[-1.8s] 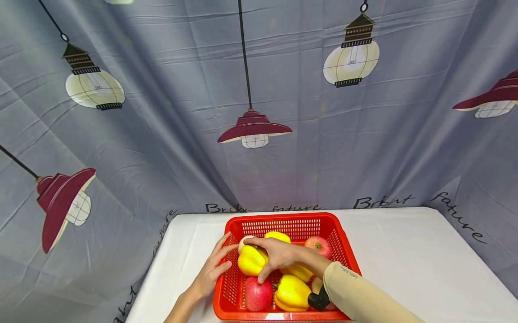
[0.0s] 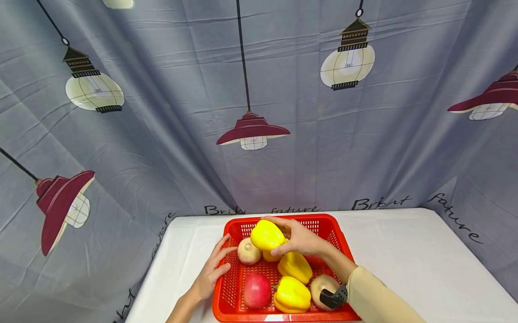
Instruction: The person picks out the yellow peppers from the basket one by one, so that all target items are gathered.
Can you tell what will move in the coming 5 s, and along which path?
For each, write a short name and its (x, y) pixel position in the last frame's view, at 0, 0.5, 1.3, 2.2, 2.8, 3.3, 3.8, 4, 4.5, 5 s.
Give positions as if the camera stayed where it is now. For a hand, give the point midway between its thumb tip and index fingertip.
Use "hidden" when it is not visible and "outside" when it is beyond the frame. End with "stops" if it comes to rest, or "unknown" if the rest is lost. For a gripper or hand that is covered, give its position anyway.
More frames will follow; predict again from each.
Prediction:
yellow bell pepper: (268, 236) (282, 230) (325, 225) (369, 236) (368, 248) (364, 251) (365, 251) (365, 251) (366, 256) (366, 256)
right hand: (271, 235) (287, 228) (333, 223) (378, 234) (377, 244) (374, 247) (375, 248) (375, 249) (386, 246) (394, 243)

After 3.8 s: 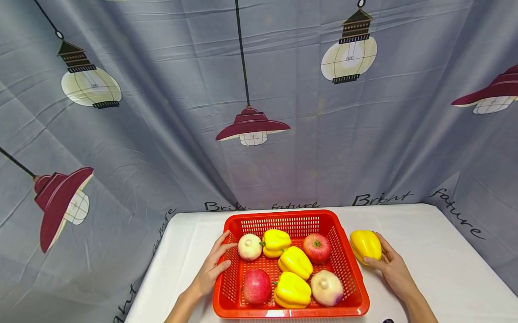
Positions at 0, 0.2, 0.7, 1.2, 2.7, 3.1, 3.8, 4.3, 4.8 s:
right hand: (376, 244) (376, 244) (387, 242) (395, 239) (368, 219) (350, 222) (322, 226) (304, 232) (292, 242)

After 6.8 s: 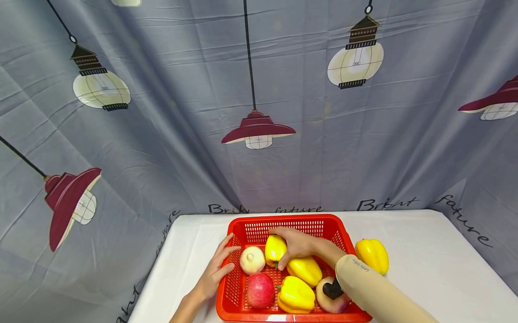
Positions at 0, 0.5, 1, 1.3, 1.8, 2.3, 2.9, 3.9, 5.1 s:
yellow bell pepper: (277, 250) (276, 250) (276, 245) (276, 241) (277, 242) (281, 245) (291, 242) (320, 251) (401, 285)
right hand: (278, 250) (277, 252) (276, 245) (276, 242) (276, 242) (281, 243) (293, 239) (322, 247) (404, 276)

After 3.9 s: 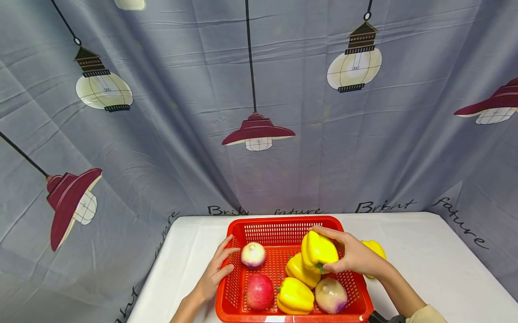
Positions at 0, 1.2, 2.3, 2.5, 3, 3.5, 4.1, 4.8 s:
yellow bell pepper: (320, 252) (399, 286) (390, 301) (386, 300) stops
right hand: (322, 248) (402, 277) (393, 302) (387, 298) (384, 296) (383, 295) (422, 268) (404, 263)

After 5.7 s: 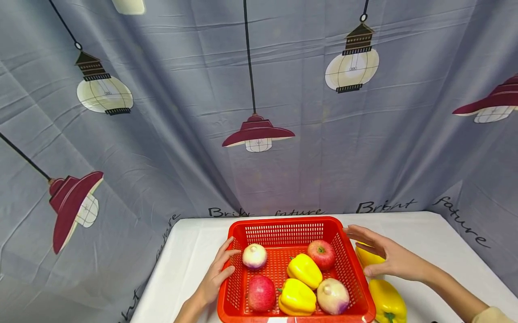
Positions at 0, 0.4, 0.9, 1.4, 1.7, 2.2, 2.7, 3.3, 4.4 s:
yellow bell pepper: (304, 271) (304, 271) (304, 271) (304, 271) (304, 271) (304, 271) (303, 275) (300, 267) (307, 255)
right hand: (360, 247) (340, 251) (322, 251) (309, 255) (303, 258) (301, 270) (310, 284) (305, 274) (310, 259)

